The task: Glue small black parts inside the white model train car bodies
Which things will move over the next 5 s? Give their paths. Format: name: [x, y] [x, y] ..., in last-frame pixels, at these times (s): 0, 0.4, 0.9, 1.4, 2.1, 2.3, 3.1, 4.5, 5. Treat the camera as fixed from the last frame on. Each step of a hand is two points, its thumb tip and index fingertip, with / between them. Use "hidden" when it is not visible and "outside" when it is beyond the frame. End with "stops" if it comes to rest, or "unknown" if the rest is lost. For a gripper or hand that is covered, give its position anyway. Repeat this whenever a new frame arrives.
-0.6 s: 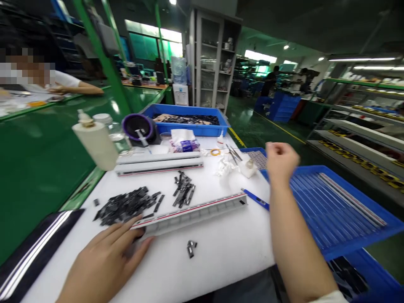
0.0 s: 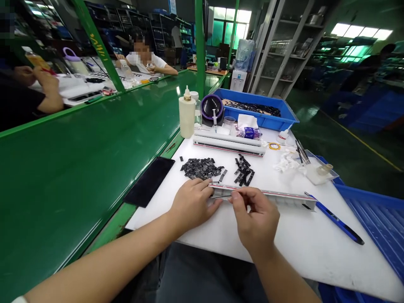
white model train car body with red stripe: [265, 195] [264, 196] [265, 196] [255, 194] [253, 194] [257, 194] [256, 193] [235, 35] [213, 192]
thin metal applicator rod: [224, 197] [220, 196] [221, 196] [336, 163] [325, 160] hidden hidden hidden hidden
left hand: [219, 198]/[212, 196] [219, 198]/[212, 196] [219, 198]/[212, 196] [218, 196]/[211, 192] [219, 195]/[211, 192] [218, 194]/[210, 195] [208, 198]/[209, 191] [252, 131]/[228, 103] [220, 199]/[228, 186]
right hand: [233, 196]/[232, 195] [227, 192]/[226, 193] [229, 193]/[227, 193] [374, 161]/[370, 165] [332, 164]/[338, 158] [318, 190]/[313, 187] [297, 202]/[291, 192] [230, 217]/[226, 186] [258, 219]/[248, 216]

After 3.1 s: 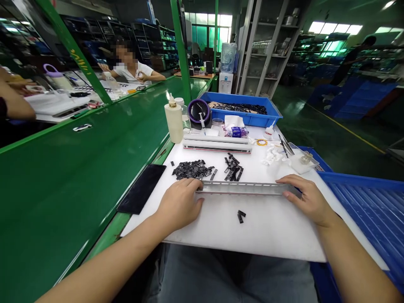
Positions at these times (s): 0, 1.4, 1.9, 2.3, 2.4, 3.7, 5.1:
white model train car body with red stripe: [245, 188] [190, 57] [203, 192] [197, 188] [197, 187] [203, 184] [205, 187]
small black rectangular part: [242, 214] hidden [241, 210] [239, 212] [239, 212] hidden [258, 180]
left hand: [200, 198]/[201, 191] [220, 132]/[199, 110] [211, 197]/[218, 184] [208, 188]/[214, 182] [209, 188]/[215, 181] [239, 185]/[247, 177] [246, 185]/[250, 184]
right hand: [282, 192]/[277, 183] [216, 212]/[212, 184] [248, 212]/[239, 211] [247, 213]/[237, 212] [246, 213]/[237, 212] [249, 217]/[248, 218] [276, 167]/[283, 154]

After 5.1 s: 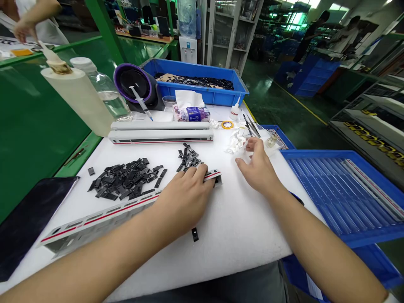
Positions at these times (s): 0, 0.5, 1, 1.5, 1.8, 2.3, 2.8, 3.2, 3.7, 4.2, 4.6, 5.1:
small white squeeze glue bottle: [243, 157] [245, 149] [268, 149] [264, 167] [254, 169] [249, 169] [249, 167] [249, 167] [251, 166] [252, 166] [286, 149] [242, 150]
left hand: [201, 191]/[209, 185] [207, 189]/[214, 183] stops
right hand: [238, 160]/[246, 142] [240, 154]/[243, 141] [274, 151]/[267, 142] [258, 160]/[246, 170] [238, 167]/[236, 176] [234, 167]/[235, 179] [235, 165]/[236, 179] [235, 165]/[236, 179] [236, 164]/[237, 177] [237, 164]/[238, 177] [285, 141]/[267, 150] [238, 155]/[242, 144]

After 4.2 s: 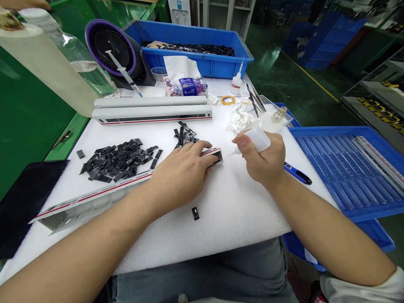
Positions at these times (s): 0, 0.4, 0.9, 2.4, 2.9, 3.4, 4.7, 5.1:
white model train car body with red stripe: [130, 186] [131, 185] [128, 186] [132, 186] [131, 185] [129, 186] [129, 172] [137, 170]
small white squeeze glue bottle: [255, 141] [299, 116] [244, 125] [234, 136] [234, 136] [234, 136] hidden hidden
thin metal applicator rod: hidden hidden hidden [250, 138] [226, 149] [361, 73] hidden hidden
right hand: [237, 138]/[239, 153] [299, 104]/[274, 119] [239, 129]/[244, 117] [267, 123]/[270, 127] [229, 145]/[230, 149] [339, 81]/[337, 87] [236, 161]/[217, 143] [233, 160]/[217, 141]

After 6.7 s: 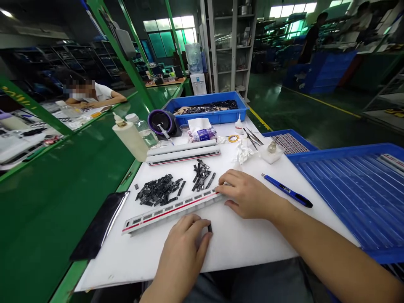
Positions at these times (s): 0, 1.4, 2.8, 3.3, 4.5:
white model train car body with red stripe: [178, 209] [184, 208] [199, 207] [207, 208] [212, 209]
small white squeeze glue bottle: hidden hidden [178, 193] [171, 207] [168, 207]
left hand: [207, 232]/[212, 225] [135, 236]/[139, 228] [174, 221]/[163, 222] [172, 220]/[162, 224] [172, 220]/[161, 227]
right hand: [228, 201]/[218, 193] [228, 197]/[217, 189] [162, 190]/[168, 197] [145, 213]/[159, 217] [139, 215]/[166, 221]

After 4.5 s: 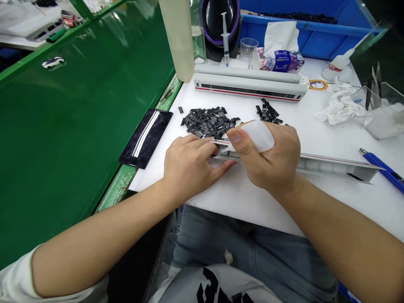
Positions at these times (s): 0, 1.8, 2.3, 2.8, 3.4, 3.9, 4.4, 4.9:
white model train car body with red stripe: [297, 162] hidden hidden [285, 159] [293, 164] [293, 164] [272, 156] [273, 156]
small white squeeze glue bottle: [254, 137] [343, 121] [337, 126] stops
thin metal applicator rod: hidden hidden outside hidden [227, 146] [222, 151] hidden hidden
small black rectangular part: [355, 177] hidden hidden [377, 180] [373, 183] [371, 182] [370, 176] [368, 176]
right hand: [227, 130]/[244, 155] [349, 133]/[351, 103] outside unknown

